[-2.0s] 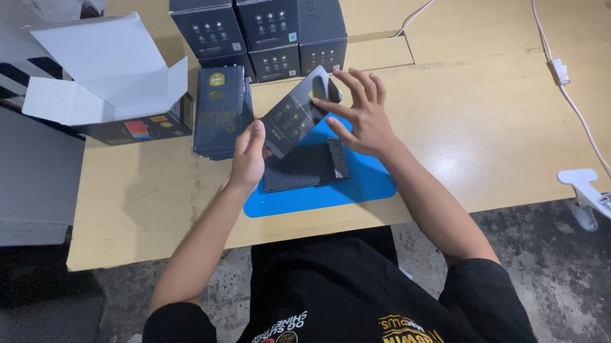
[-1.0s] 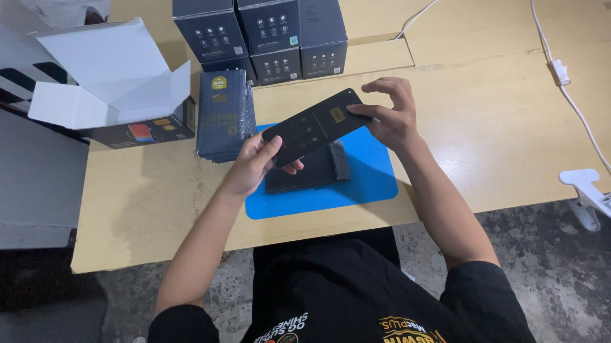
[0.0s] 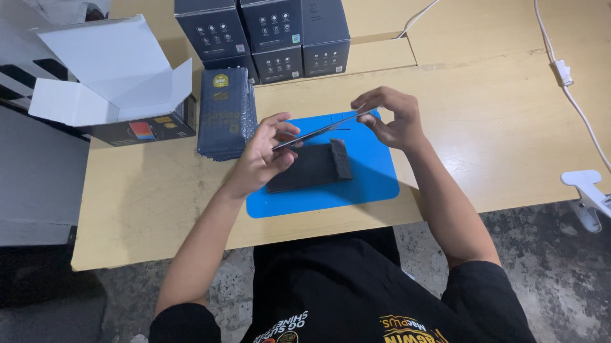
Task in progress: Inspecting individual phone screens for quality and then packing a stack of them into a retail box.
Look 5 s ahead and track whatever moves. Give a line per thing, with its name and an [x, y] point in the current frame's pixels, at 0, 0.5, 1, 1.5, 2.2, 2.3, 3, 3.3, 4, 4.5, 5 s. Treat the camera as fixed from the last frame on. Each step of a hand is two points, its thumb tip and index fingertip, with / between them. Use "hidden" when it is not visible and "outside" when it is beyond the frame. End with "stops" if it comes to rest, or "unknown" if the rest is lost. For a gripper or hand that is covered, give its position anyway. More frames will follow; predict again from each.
phone screen with flex cable: [320, 131] [334, 154] [297, 110] [296, 109] [300, 121] [300, 122] [297, 118] [298, 118] [290, 115] [262, 107] [284, 115]
left hand: [294, 161]/[289, 115] [310, 165]/[323, 154] [288, 139]/[293, 125] [291, 139]/[296, 126] [301, 147]/[302, 137] [299, 146]/[300, 138] [294, 142]/[294, 132] [306, 152]/[299, 127] [295, 138]/[290, 118] [262, 128]/[257, 108] [281, 137]/[282, 115]
right hand: [351, 112]/[353, 112] [346, 111]/[341, 111] [326, 129]/[319, 112] [322, 130]/[318, 118] [318, 133]/[320, 132] [317, 133]/[319, 132] [303, 154]/[308, 152] [305, 163]/[305, 149] [311, 173]/[298, 158] [309, 162]/[299, 147] [312, 149]/[322, 98]

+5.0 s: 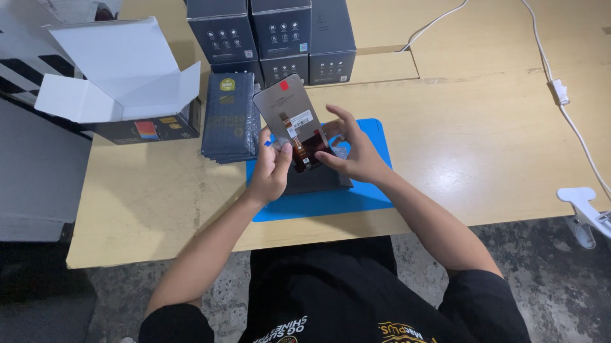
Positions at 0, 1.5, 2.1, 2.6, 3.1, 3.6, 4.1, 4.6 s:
phone screen with flex cable: [291, 121] [314, 104] [311, 107] [305, 107] [317, 101] [342, 77] [341, 79] [318, 100]
left hand: [287, 142]/[289, 121] [318, 150]/[323, 171] [322, 158]/[321, 164] [320, 160]/[315, 160] [315, 157]/[317, 161] [320, 167]/[320, 137] [326, 181]/[332, 176] [319, 171]/[319, 153]
right hand: [317, 156]/[329, 106] [326, 141]/[320, 142] [317, 146]/[313, 145] [316, 147]/[314, 146] [322, 142]/[317, 141] [344, 116]/[339, 118] [344, 115]/[338, 117] [326, 136]/[321, 137]

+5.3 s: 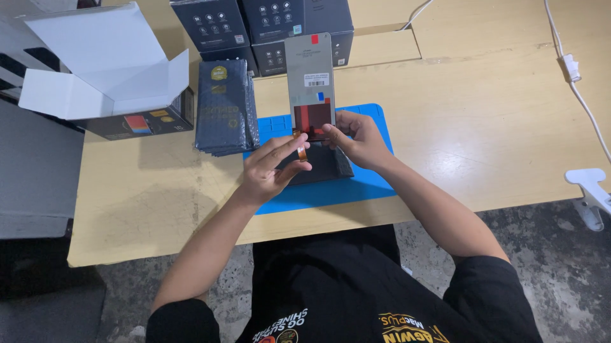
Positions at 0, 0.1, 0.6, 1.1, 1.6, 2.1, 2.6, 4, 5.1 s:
phone screen with flex cable: [311, 87] [310, 86] [307, 97] [295, 131] [289, 140] [304, 91] [281, 117] [294, 124] [283, 117]
left hand: [311, 161]/[308, 135] [312, 161]/[307, 136] [318, 163]/[317, 144] [309, 154]/[316, 153] [308, 155]/[313, 150] [277, 135]/[274, 107] [301, 143]/[280, 118] [303, 146]/[291, 123] [280, 136]/[273, 107]
right hand: [322, 127]/[317, 126] [322, 126]/[316, 126] [320, 127]/[314, 136] [318, 134]/[314, 157] [315, 140]/[305, 159] [320, 133]/[316, 139] [311, 152]/[308, 148] [308, 149]/[313, 149] [307, 158]/[320, 100]

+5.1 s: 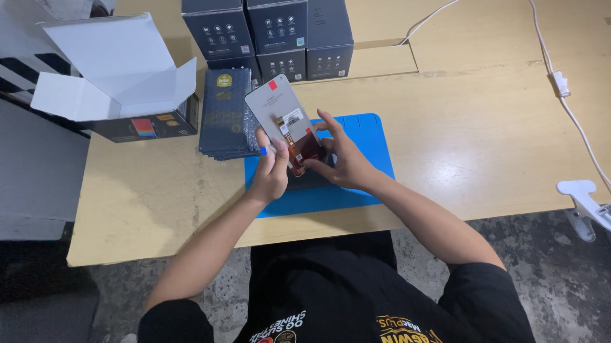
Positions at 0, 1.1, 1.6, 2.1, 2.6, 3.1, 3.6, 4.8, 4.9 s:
phone screen with flex cable: [285, 123] [298, 123] [299, 123] [298, 125] [299, 136] [267, 125] [279, 126] [284, 122] [284, 122]
left hand: [283, 141]/[276, 113] [294, 151]/[290, 116] [300, 150]/[292, 112] [293, 147]/[295, 117] [306, 149]/[294, 137] [280, 128]/[261, 116] [296, 135]/[273, 114] [290, 132]/[279, 113] [289, 134]/[281, 117]
right hand: [308, 163]/[321, 108] [307, 164]/[297, 135] [306, 164]/[296, 133] [303, 164]/[292, 131] [302, 176]/[292, 142] [313, 163]/[309, 116] [312, 162]/[305, 124] [300, 167]/[296, 145] [301, 168]/[294, 147]

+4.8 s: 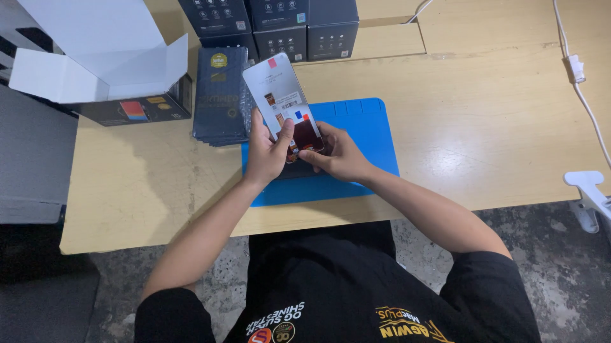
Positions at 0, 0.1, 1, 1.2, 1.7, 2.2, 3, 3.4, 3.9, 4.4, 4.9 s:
phone screen with flex cable: [283, 107] [282, 106] [290, 106] [289, 108] [289, 125] [323, 156] [300, 132] [298, 133] [291, 108] [297, 121] [304, 158]
left hand: [289, 118]/[278, 97] [288, 119]/[279, 101] [282, 117]/[291, 97] [281, 121]/[290, 110] [288, 130]/[290, 105] [322, 157]/[327, 136] [294, 124]/[302, 125] [292, 114]/[314, 143] [275, 111]/[279, 106] [320, 155]/[298, 140] [315, 208]/[302, 175]
right hand: [300, 155]/[295, 131] [300, 156]/[294, 134] [301, 157]/[297, 138] [301, 164]/[295, 130] [299, 188]/[293, 127] [339, 122]/[329, 97] [305, 170]/[308, 104] [299, 182]/[289, 139] [311, 148]/[307, 112] [299, 173]/[297, 106] [313, 155]/[297, 121]

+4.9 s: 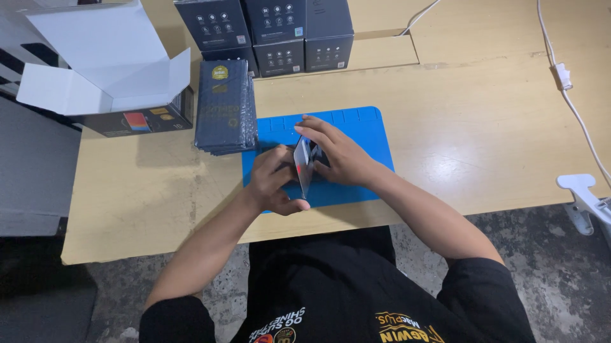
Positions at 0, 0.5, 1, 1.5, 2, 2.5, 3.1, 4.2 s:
phone screen with flex cable: [304, 166] [307, 167] [299, 165] [290, 144] [306, 126] [312, 119] [314, 106] [326, 131]
left hand: [314, 214]/[302, 182] [300, 194]/[283, 187] [288, 208]/[291, 165] [284, 143]/[283, 125] [326, 187]/[296, 113] [328, 172]/[313, 120] [293, 139]/[295, 114] [324, 181]/[308, 142]
right hand: [311, 163]/[296, 130] [314, 144]/[294, 140] [309, 168]/[295, 132] [305, 169]/[298, 128] [314, 142]/[304, 121] [319, 131]/[303, 130] [332, 114]/[336, 99] [339, 116]/[344, 82]

